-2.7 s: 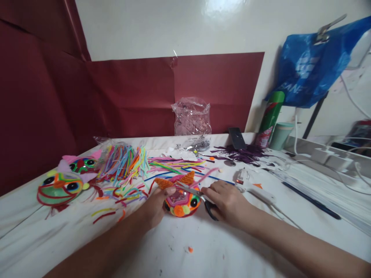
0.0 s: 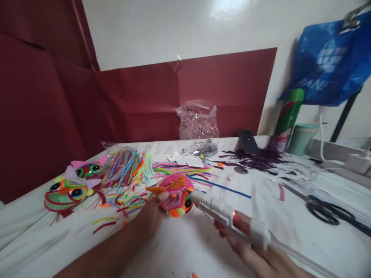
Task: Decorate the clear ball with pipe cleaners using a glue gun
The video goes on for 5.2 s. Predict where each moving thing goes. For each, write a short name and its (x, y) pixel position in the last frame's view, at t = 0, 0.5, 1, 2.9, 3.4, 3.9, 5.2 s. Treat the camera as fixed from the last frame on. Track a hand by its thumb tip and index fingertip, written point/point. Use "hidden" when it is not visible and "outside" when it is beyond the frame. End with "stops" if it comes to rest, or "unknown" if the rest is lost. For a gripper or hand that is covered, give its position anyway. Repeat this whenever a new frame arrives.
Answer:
right hand: (230, 244)/(221, 226) (228, 242)/(225, 244) (229, 239)/(225, 246) (229, 234)/(228, 242) (230, 239)/(230, 248) (227, 237)/(229, 247) (227, 239)/(232, 249)

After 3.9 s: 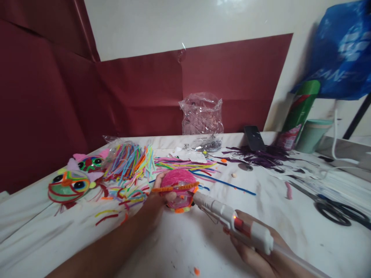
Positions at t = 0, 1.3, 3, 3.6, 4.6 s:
white hot glue gun: (238, 221) (237, 220) (237, 221) (243, 218) (274, 207)
right hand: (232, 235)/(234, 245) (232, 236)/(236, 247) (230, 238)/(235, 248) (233, 231)/(241, 243) (295, 215)/(285, 208)

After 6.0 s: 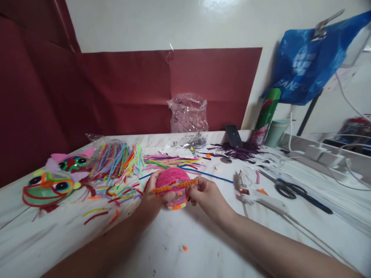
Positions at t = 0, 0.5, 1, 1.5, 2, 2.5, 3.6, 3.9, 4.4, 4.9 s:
left hand: (174, 193)/(164, 172) (176, 192)/(164, 173) (176, 194)/(163, 173) (179, 194)/(167, 175) (178, 195)/(167, 174) (174, 190)/(172, 173) (181, 196)/(167, 172) stops
right hand: (188, 190)/(193, 192) (188, 191)/(192, 194) (184, 193)/(194, 196) (186, 194)/(193, 197) (184, 193)/(194, 196) (189, 189)/(197, 196) (185, 199)/(192, 204) (186, 199)/(191, 202) (186, 198)/(192, 201) (183, 195)/(190, 204)

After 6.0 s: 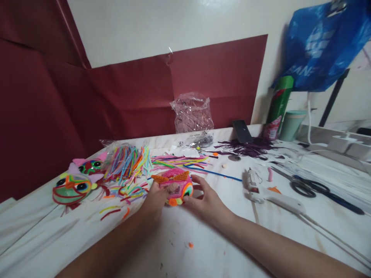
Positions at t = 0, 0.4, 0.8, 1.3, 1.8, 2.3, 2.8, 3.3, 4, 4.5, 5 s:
pink and orange decorated ball: (176, 188) (181, 184) (181, 185) (181, 187) (181, 186) (181, 185) (183, 184) (182, 183) stops
left hand: (176, 181)/(172, 177) (172, 178)/(170, 171) (173, 181)/(170, 172) (179, 189)/(172, 173) (183, 193)/(171, 171) (177, 183)/(173, 175) (177, 185)/(173, 172) (174, 179)/(174, 172) (172, 177)/(171, 172) (177, 188)/(172, 172) (180, 194)/(171, 172)
right hand: (183, 196)/(190, 179) (187, 190)/(186, 174) (187, 194)/(186, 176) (188, 188)/(187, 174) (188, 188)/(188, 173) (191, 185)/(187, 177) (192, 181)/(190, 178) (193, 184)/(191, 179) (197, 178)/(196, 177) (190, 188)/(189, 177) (191, 188)/(189, 175)

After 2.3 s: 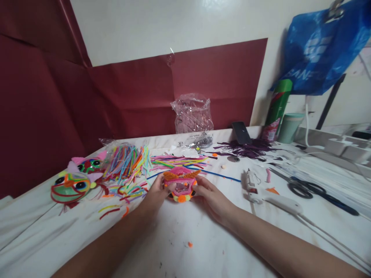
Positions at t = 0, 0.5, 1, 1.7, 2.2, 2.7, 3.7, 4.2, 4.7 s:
left hand: (177, 182)/(173, 174) (177, 184)/(173, 172) (174, 179)/(174, 172) (172, 177)/(171, 172) (177, 188)/(172, 172) (180, 194)/(171, 172) (180, 189)/(172, 172) (180, 189)/(171, 172) (174, 182)/(171, 172)
right hand: (191, 185)/(187, 176) (192, 181)/(190, 178) (193, 184)/(191, 179) (197, 178)/(195, 177) (190, 188)/(189, 177) (191, 188)/(189, 175) (191, 188)/(189, 176) (190, 189)/(189, 175) (196, 190)/(190, 182)

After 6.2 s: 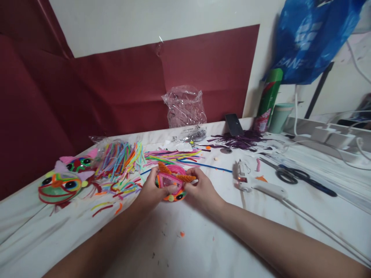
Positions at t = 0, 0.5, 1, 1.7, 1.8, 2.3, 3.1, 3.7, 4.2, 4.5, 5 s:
left hand: (178, 185)/(168, 169) (177, 183)/(166, 169) (177, 185)/(167, 171) (161, 172)/(163, 170) (160, 173)/(164, 173) (164, 179)/(167, 178) (165, 181)/(167, 172) (165, 177)/(167, 171) stops
right hand: (185, 185)/(187, 177) (181, 185)/(185, 172) (179, 185)/(179, 173) (186, 183)/(180, 172) (185, 182)/(181, 173) (188, 180)/(186, 174) (182, 181)/(180, 170) stops

